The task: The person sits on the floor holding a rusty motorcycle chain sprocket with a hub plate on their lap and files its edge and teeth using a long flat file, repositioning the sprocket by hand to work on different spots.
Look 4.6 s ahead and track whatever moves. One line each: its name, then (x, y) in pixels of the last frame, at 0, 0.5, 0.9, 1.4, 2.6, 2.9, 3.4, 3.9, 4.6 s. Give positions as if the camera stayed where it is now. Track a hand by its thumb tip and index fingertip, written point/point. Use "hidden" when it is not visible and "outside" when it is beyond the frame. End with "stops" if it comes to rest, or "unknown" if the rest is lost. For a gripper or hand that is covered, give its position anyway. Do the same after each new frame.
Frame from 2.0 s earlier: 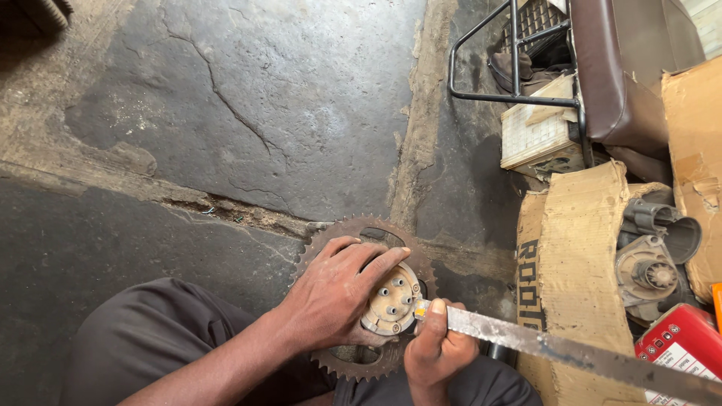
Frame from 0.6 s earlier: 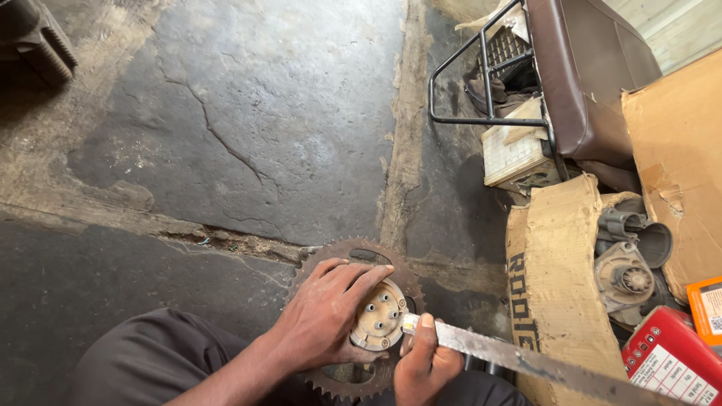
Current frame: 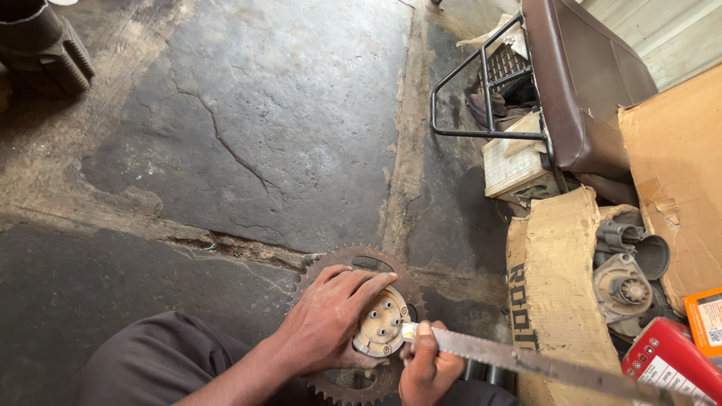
long flat saw blade with yellow tip: (547, 368) (547, 367) (541, 357) (544, 372) (546, 394) (554, 383) (546, 339) (539, 340) (520, 325)

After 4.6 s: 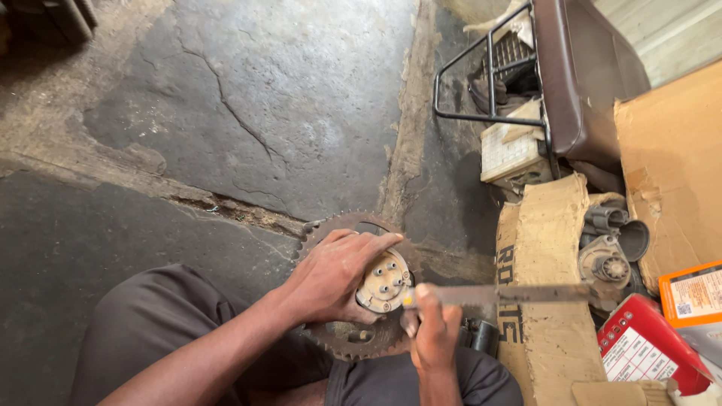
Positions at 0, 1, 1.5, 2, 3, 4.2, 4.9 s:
long flat saw blade with yellow tip: (508, 294) (530, 333) (513, 341) (529, 368) (521, 357) (510, 354) (509, 371)
right hand: (425, 289)/(415, 300) (419, 296)/(411, 309) (449, 307)/(438, 301) (498, 330)/(483, 322) (437, 312)/(428, 303) (431, 297)/(421, 291) (421, 306)/(409, 315)

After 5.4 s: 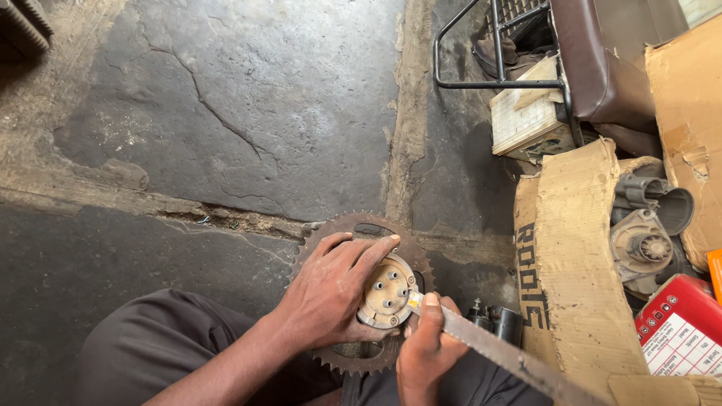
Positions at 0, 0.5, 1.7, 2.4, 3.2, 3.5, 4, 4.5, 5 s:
long flat saw blade with yellow tip: (530, 370) (532, 369) (539, 365) (540, 364) (557, 365) (551, 379) (554, 364) (582, 326) (542, 323)
right hand: (433, 299)/(419, 313) (434, 297)/(421, 312) (433, 297)/(419, 311) (432, 295)/(420, 307) (440, 295)/(426, 312) (440, 295)/(426, 314) (440, 288)/(430, 304) (445, 280)/(432, 294) (465, 294)/(450, 300)

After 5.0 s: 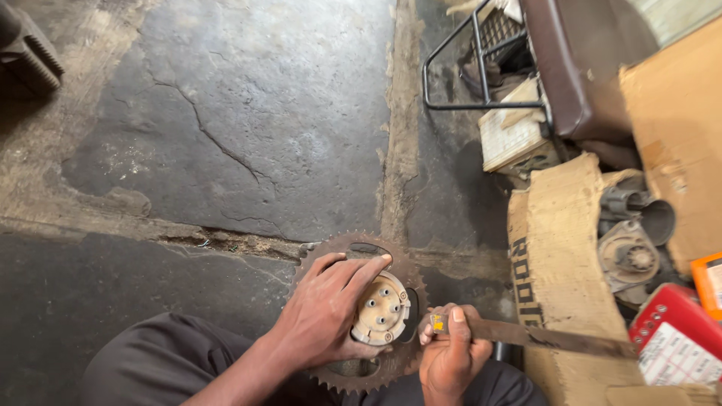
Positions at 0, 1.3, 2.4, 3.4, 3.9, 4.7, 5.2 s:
long flat saw blade with yellow tip: (536, 337) (539, 338) (552, 348) (574, 310) (540, 319) (533, 315) (526, 300)
right hand: (460, 310)/(446, 317) (429, 319)/(418, 332) (422, 306)/(421, 332) (429, 306)/(428, 332) (426, 309)/(423, 331) (420, 312)/(416, 329) (419, 317)/(415, 333)

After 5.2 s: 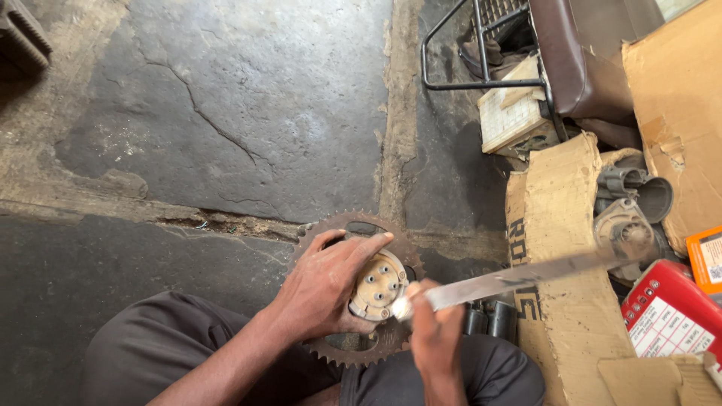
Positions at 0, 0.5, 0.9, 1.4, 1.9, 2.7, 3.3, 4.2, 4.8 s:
long flat saw blade with yellow tip: (521, 276) (561, 255) (556, 228) (558, 276) (556, 317) (537, 330) (544, 328) (509, 319) (492, 309)
left hand: (370, 334)/(387, 232) (371, 337)/(396, 237) (371, 337)/(396, 237) (372, 335)/(395, 231) (370, 334)/(387, 231) (375, 333)/(384, 231) (380, 333)/(383, 236) (381, 333)/(382, 236) (399, 336)/(380, 239)
right hand: (416, 294)/(413, 310) (421, 289)/(425, 309) (420, 288)/(421, 306) (423, 290)/(422, 313) (470, 295)/(456, 303) (440, 289)/(443, 281) (494, 299)/(494, 293) (475, 301)/(483, 293) (448, 288)/(468, 285)

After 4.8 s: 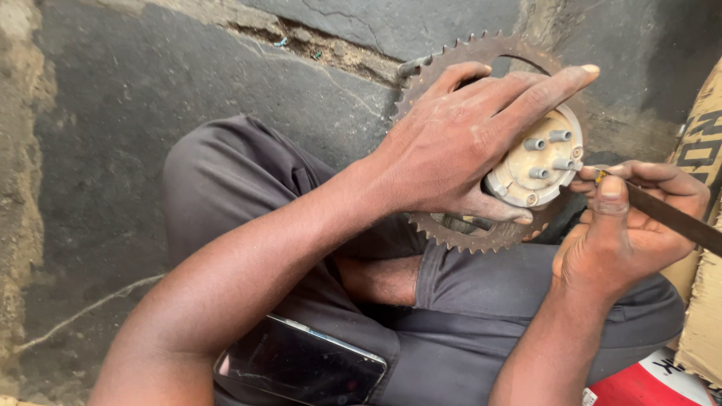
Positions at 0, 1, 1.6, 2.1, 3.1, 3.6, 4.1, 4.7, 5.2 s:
long flat saw blade with yellow tip: (671, 218) outside outside outside outside outside outside outside outside
left hand: (527, 222)/(581, 67) (495, 221)/(575, 74) (503, 210)/(574, 74) (501, 202)/(579, 75) (508, 210)/(610, 40) (519, 204)/(614, 33) (510, 212)/(590, 38) (502, 205)/(591, 52) (507, 203)/(586, 50)
right hand: (606, 176)/(640, 179) (578, 195)/(558, 201) (561, 197)/(536, 204) (573, 193)/(550, 196) (604, 158)/(609, 201) (649, 179)/(623, 195) (606, 209)/(620, 189) (576, 203)/(590, 185) (582, 208)/(599, 202)

